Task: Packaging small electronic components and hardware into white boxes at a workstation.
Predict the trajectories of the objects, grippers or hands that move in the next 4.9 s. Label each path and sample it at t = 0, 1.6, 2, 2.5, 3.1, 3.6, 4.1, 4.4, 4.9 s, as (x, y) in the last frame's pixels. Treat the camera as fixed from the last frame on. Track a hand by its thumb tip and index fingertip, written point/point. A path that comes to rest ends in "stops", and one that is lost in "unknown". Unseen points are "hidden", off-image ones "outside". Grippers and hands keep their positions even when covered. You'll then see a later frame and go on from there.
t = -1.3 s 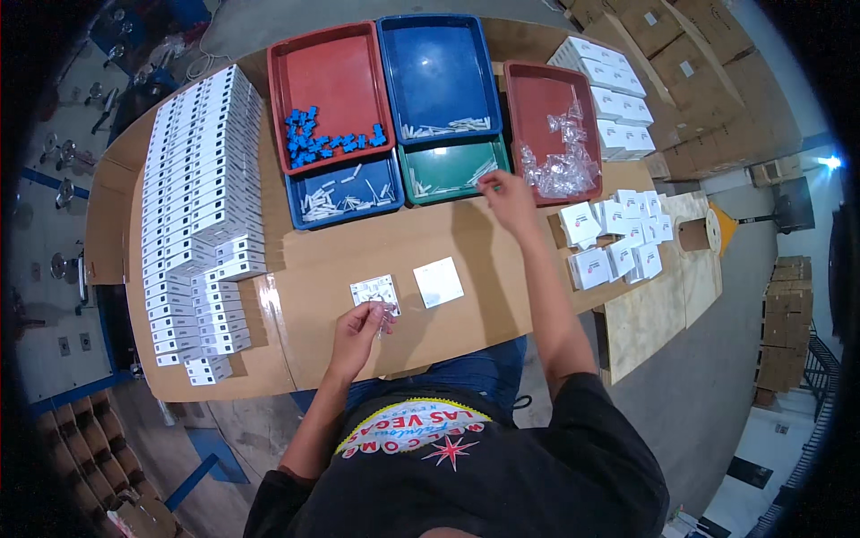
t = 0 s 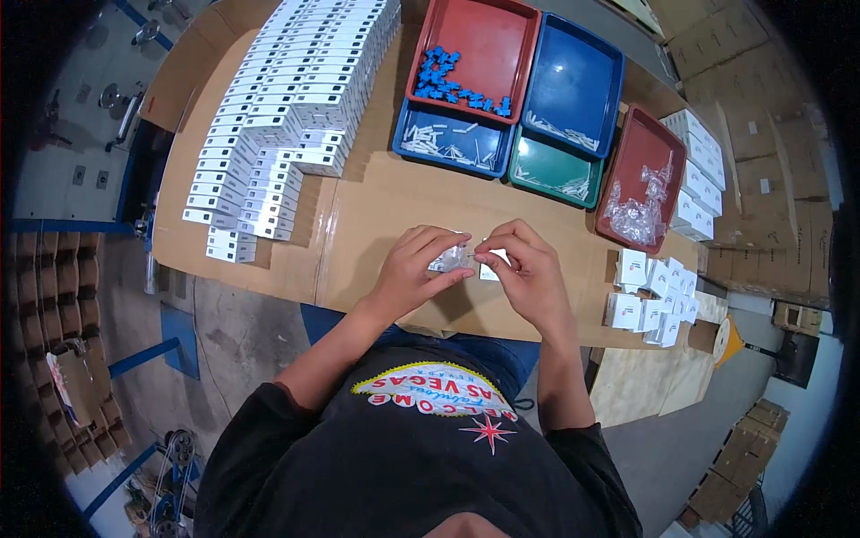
small clear plastic bag: (457, 257) (404, 242) (424, 251) (426, 252) (431, 246) (430, 238) (391, 234) stops
small thin white part: (473, 253) (453, 178) (434, 241) (434, 245) (438, 240) hidden hidden hidden hidden
left hand: (467, 274)/(465, 238) (418, 245)/(406, 220) (444, 257)/(433, 224) (443, 263)/(438, 220) (446, 255)/(439, 219) (441, 246)/(436, 215) (400, 235)/(395, 215) stops
right hand: (484, 259)/(482, 250) (456, 181)/(456, 173) (444, 244)/(444, 237) (444, 254)/(439, 248) (451, 249)/(444, 244) (481, 229)/(474, 220) (543, 209)/(543, 205) (568, 155)/(567, 150) (558, 137)/(556, 134)

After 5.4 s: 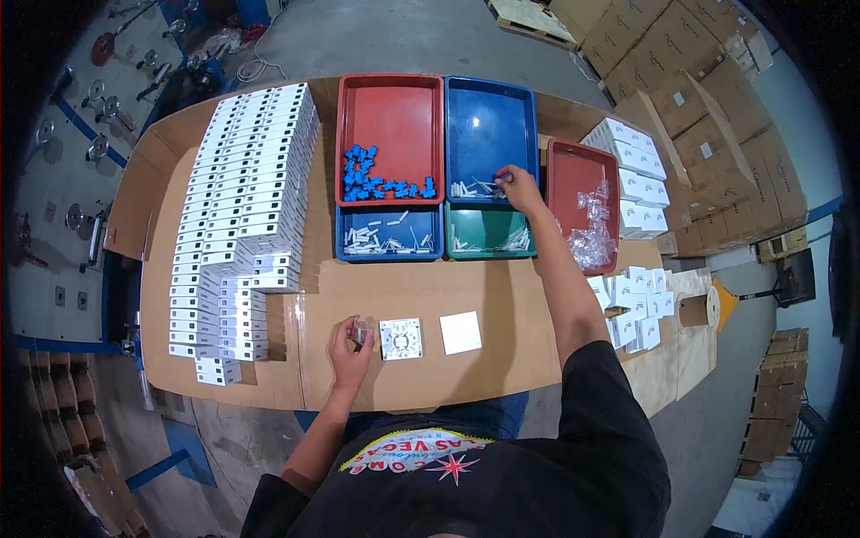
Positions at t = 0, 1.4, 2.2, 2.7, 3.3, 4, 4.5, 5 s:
small white plastic stick: (496, 182) (453, 262) (383, 313) (371, 320) hidden hidden hidden hidden
small white plastic tube: hidden hidden hidden hidden hidden hidden (383, 224) (398, 260)
right hand: (495, 183)/(496, 179) (455, 259)/(451, 256) (380, 314)/(388, 312) (372, 320)/(375, 315) (375, 250)/(370, 245) (371, 251)/(365, 247) (383, 227)/(379, 225) (396, 254)/(388, 252)

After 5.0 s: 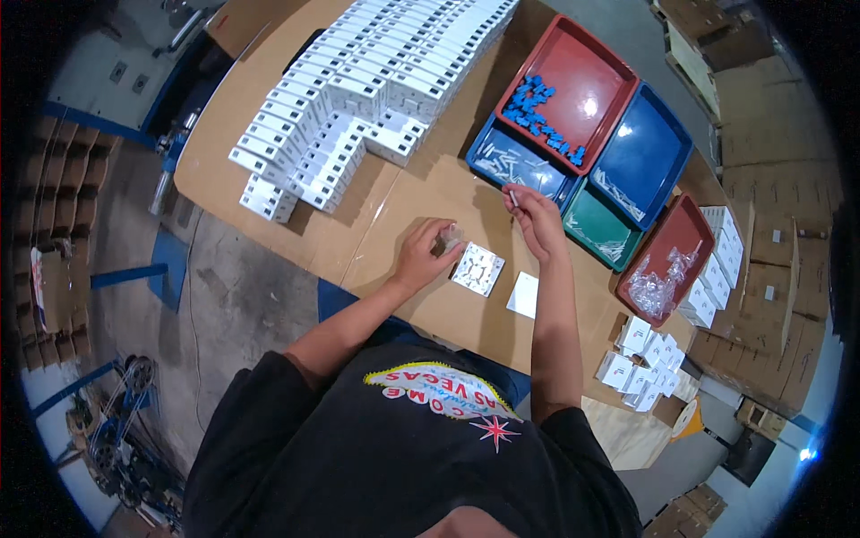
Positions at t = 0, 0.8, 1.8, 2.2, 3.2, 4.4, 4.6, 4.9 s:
small clear plastic bag: (447, 238) (445, 240) (436, 238) (434, 238) (431, 241) (453, 243) (452, 242) (460, 250)
small white plastic stick: hidden hidden hidden hidden (633, 191) (463, 234) (464, 239) hidden
left hand: (460, 247)/(451, 224) (460, 246)/(452, 223) (442, 244)/(440, 225) (438, 244)/(438, 225) (443, 249)/(437, 229) (464, 251)/(457, 228) (463, 251)/(457, 227) (466, 260)/(465, 230)
right hand: (515, 193)/(508, 186) (498, 212)/(500, 208) (600, 217)/(601, 213) (607, 193)/(599, 185) (632, 195)/(632, 188) (466, 236)/(467, 232) (465, 241)/(465, 236) (469, 248)/(467, 242)

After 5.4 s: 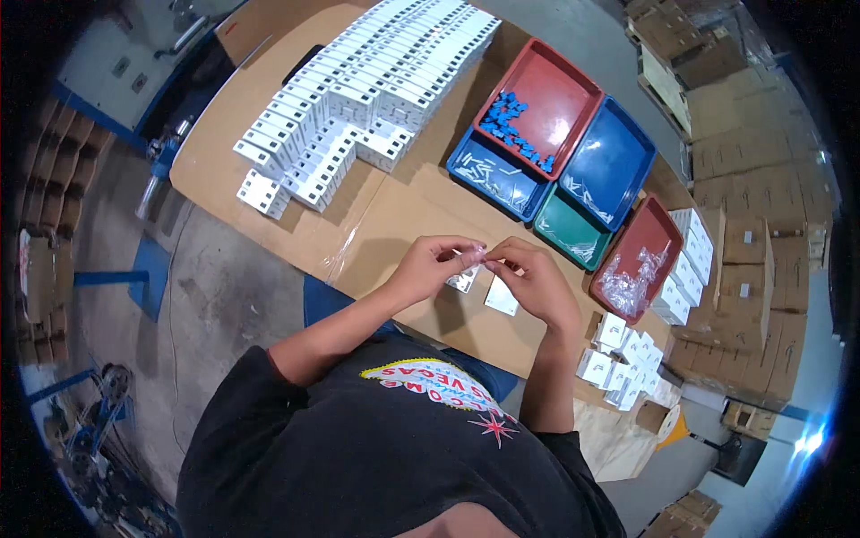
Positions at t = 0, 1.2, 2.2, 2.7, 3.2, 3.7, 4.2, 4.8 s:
small clear plastic bag: (469, 261) (494, 258) (490, 261) (489, 264) (489, 264) (485, 265) stops
right hand: (489, 267)/(485, 258) (509, 264)/(508, 258) (503, 263)/(504, 259) (502, 261)/(502, 258) (500, 261)/(500, 258) (498, 264)/(498, 261) stops

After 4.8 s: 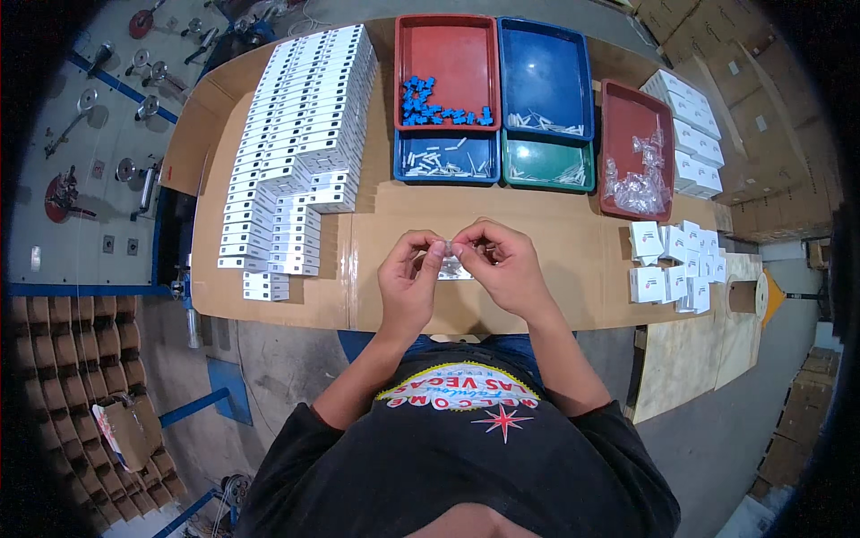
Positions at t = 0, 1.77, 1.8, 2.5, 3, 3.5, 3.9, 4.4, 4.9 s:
small clear plastic bag: (449, 258) (464, 268) (467, 273) (459, 275) (453, 261) (453, 264) stops
left hand: (440, 247)/(441, 240) (463, 278)/(461, 243) (464, 288)/(465, 254) (454, 279)/(456, 271) (445, 258)/(442, 252) (441, 269)/(440, 258) (441, 285)/(443, 267) stops
right hand: (456, 251)/(455, 248) (489, 274)/(486, 265) (489, 281)/(482, 268) (477, 276)/(474, 270) (465, 258)/(467, 255) (465, 261)/(464, 259) (466, 273)/(463, 268) stops

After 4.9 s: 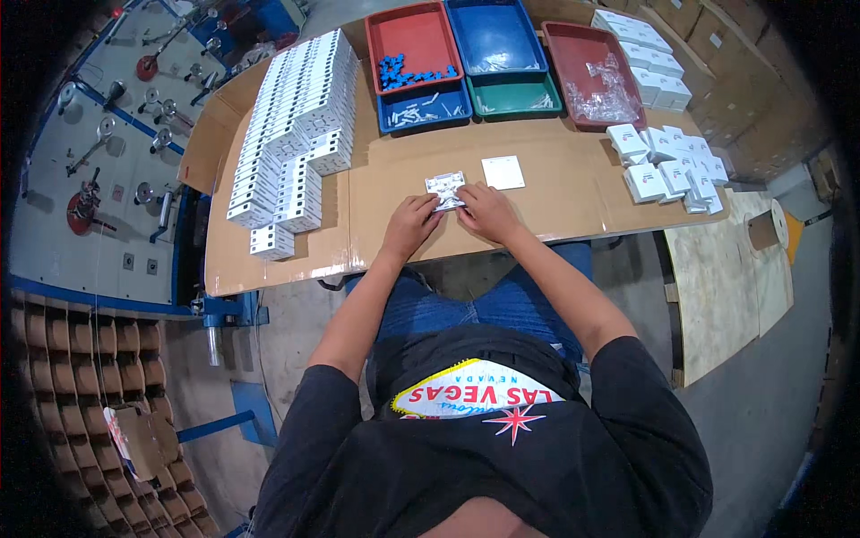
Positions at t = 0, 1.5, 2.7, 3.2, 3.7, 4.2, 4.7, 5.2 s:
small blue plastic connector: hidden hidden hidden hidden hidden (424, 64) (429, 69) (480, 85)
left hand: (440, 214)/(438, 200) (444, 220)/(437, 196) (449, 223)/(438, 208) stops
right hand: (460, 211)/(458, 196) (458, 217)/(457, 196) (466, 206)/(465, 201) (455, 151)/(454, 148) (417, 67)/(406, 63) (431, 64)/(429, 60) (423, 73)/(425, 65) (486, 84)/(481, 82)

